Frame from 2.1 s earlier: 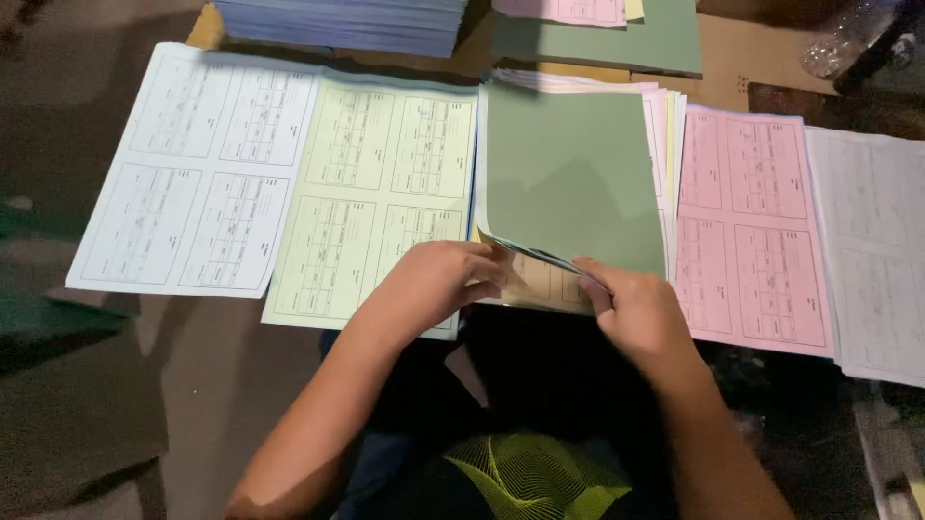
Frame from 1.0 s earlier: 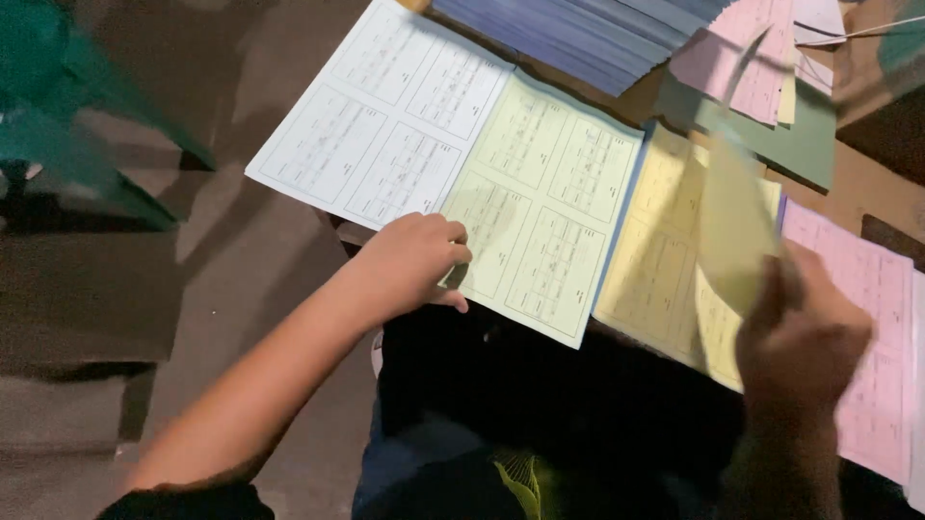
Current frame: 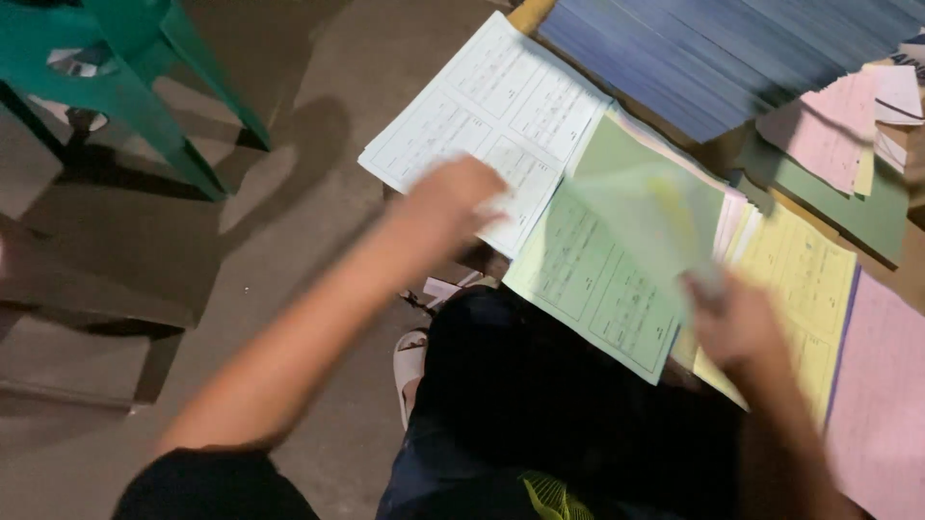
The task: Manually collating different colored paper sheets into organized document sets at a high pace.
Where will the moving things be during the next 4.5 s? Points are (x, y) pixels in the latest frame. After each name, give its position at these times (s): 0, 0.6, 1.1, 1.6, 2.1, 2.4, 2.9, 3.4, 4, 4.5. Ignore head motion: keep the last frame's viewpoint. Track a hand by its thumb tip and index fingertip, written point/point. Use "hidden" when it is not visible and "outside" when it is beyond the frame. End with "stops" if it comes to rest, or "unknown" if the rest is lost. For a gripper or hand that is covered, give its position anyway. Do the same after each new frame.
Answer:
bundle of colored sheets with green cover: (650, 209) (501, 123) (703, 132) outside outside outside outside outside outside outside
left hand: (504, 214)/(502, 193) (394, 189)/(375, 194) (627, 279)/(636, 249) outside outside outside outside outside outside outside
right hand: (678, 288)/(697, 286) (483, 226)/(463, 209) (803, 212)/(772, 200) outside outside outside outside outside outside outside

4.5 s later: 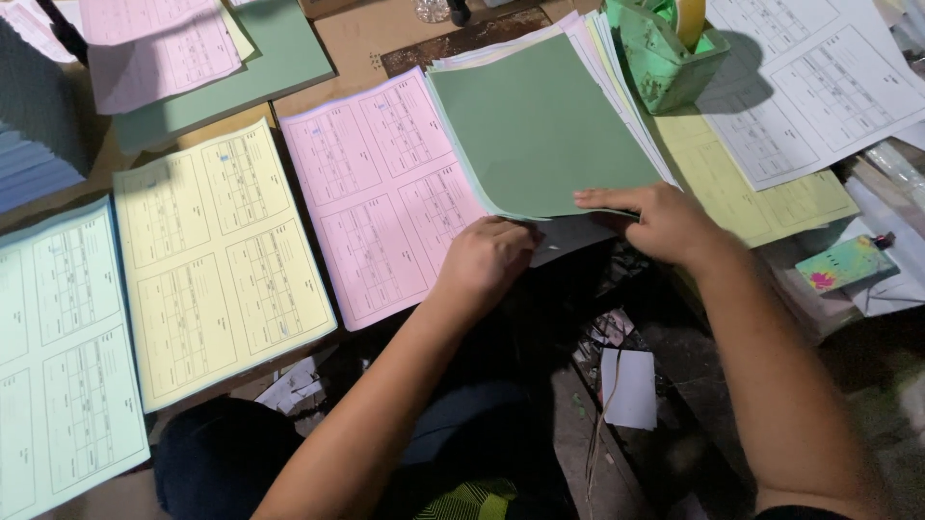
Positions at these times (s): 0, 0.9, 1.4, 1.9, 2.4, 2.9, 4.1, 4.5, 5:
bundle of colored sheets with green cover: (542, 127) (541, 118) (367, 178) (362, 187) (353, 191) (396, 171) (147, 269) (139, 270) (149, 265)
left hand: (533, 248)/(531, 253) (464, 254)/(453, 230) (378, 307)/(361, 302) (367, 311)/(358, 310) (339, 313)/(343, 303) (303, 308)/(306, 301) (186, 398)/(161, 356) (175, 394)/(153, 357) (190, 392)/(177, 372)
right hand: (629, 223)/(578, 206) (636, 203)/(638, 198) (457, 245)/(424, 230) (437, 270)/(426, 257) (425, 272)/(416, 259) (467, 259)/(477, 240) (238, 338)/(239, 323) (227, 342)/(234, 325) (225, 347)/(223, 329)

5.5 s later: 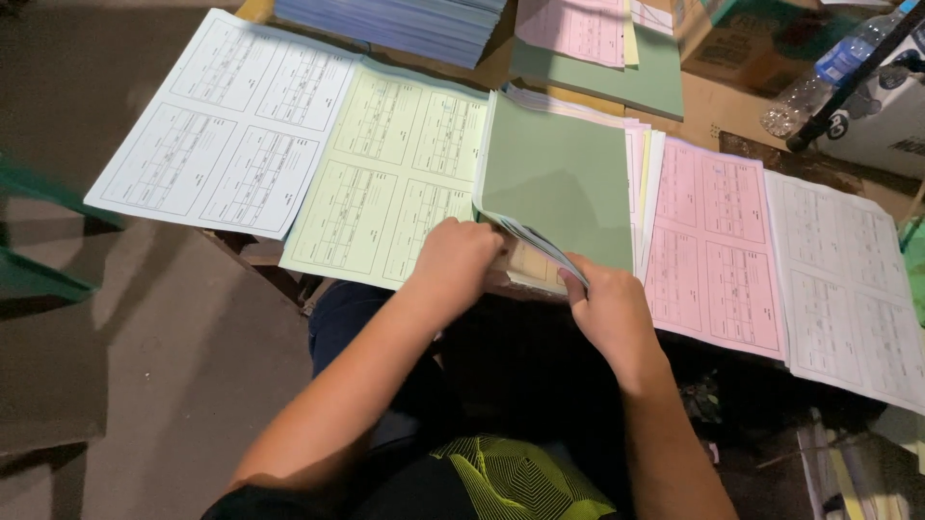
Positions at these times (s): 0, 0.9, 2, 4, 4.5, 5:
bundle of colored sheets with green cover: (564, 181) (555, 191) (544, 188) hidden hidden hidden
left hand: (490, 271)/(487, 257) (487, 276)/(470, 288) (503, 258)/(498, 263) (593, 312)/(587, 282) (373, 272)/(366, 245) (373, 290)/(369, 250)
right hand: (566, 276)/(561, 259) (558, 301)/(550, 269) (567, 283)/(567, 266) unknown

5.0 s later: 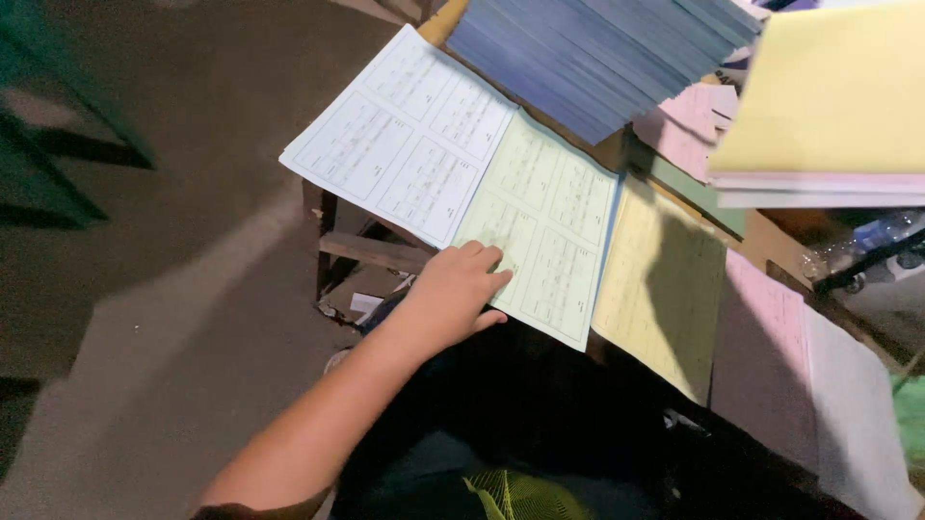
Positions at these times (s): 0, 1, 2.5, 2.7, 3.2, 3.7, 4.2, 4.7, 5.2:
bundle of colored sheets with green cover: hidden (540, 212) (430, 115) (424, 115) (554, 94) outside (868, 410) (887, 421) (887, 420)
left hand: (500, 317)/(504, 279) (483, 289)/(477, 285) (324, 205)/(334, 182) (319, 189)/(326, 189) (585, 250)/(601, 241) (874, 478)/(879, 473) (800, 496)/(815, 479) (832, 502)/(844, 480) (855, 501)/(848, 482)

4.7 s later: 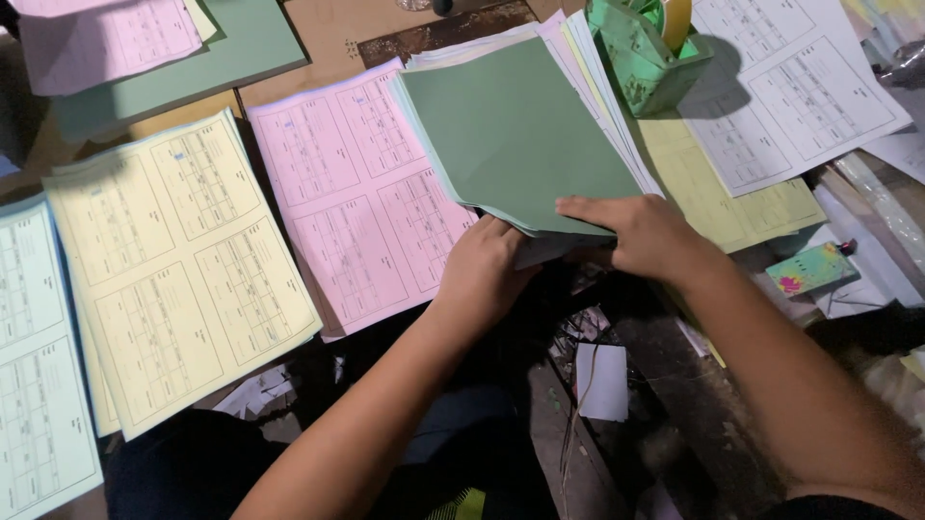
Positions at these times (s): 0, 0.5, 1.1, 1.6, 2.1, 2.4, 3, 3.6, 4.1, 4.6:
bundle of colored sheets with green cover: (523, 133) (518, 135) (443, 88) (359, 183) (356, 188) (346, 193) (49, 161) (103, 279) (153, 257) outside
left hand: (536, 272)/(525, 243) (539, 260)/(524, 246) (395, 314)/(361, 286) (346, 310)/(344, 314) (355, 312)/(344, 314) (344, 307)/(342, 304) (199, 402)/(178, 389) (151, 405)/(140, 419) (8, 454)/outside outside
right hand: (575, 258)/(561, 209) (599, 240)/(561, 209) (530, 179)/(508, 143) (462, 268)/(415, 248) (454, 269)/(413, 256) (460, 277)/(418, 253) (228, 251)/(210, 246) (241, 355)/(220, 333) (242, 293)/(272, 288) (4, 450)/outside

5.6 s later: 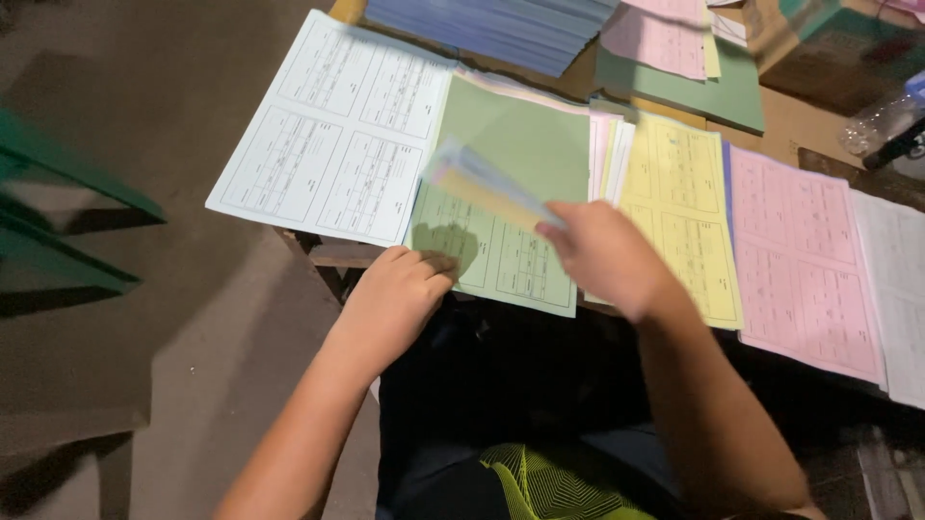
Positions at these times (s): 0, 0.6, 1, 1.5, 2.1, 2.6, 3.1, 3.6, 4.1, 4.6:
bundle of colored sheets with green cover: (517, 156) (520, 187) (517, 187) (513, 185) (507, 186) (500, 182) (344, 30) (325, 107) (421, 50) outside
left hand: (443, 289)/(450, 287) (427, 263)/(397, 243) (417, 261)/(388, 243) (419, 265)/(382, 244) (426, 269)/(406, 253) (472, 285)/(477, 269) (268, 230)/(258, 212) (241, 211)/(236, 210) (398, 180)/(406, 160) (921, 363)/outside
right hand: (547, 241)/(542, 240) (525, 269)/(527, 253) (509, 296)/(516, 260) (500, 298)/(514, 260) (510, 284)/(515, 261) (522, 278)/(524, 259) (405, 138)/(383, 123) (361, 211)/(341, 201) (500, 82)/(491, 75) outside

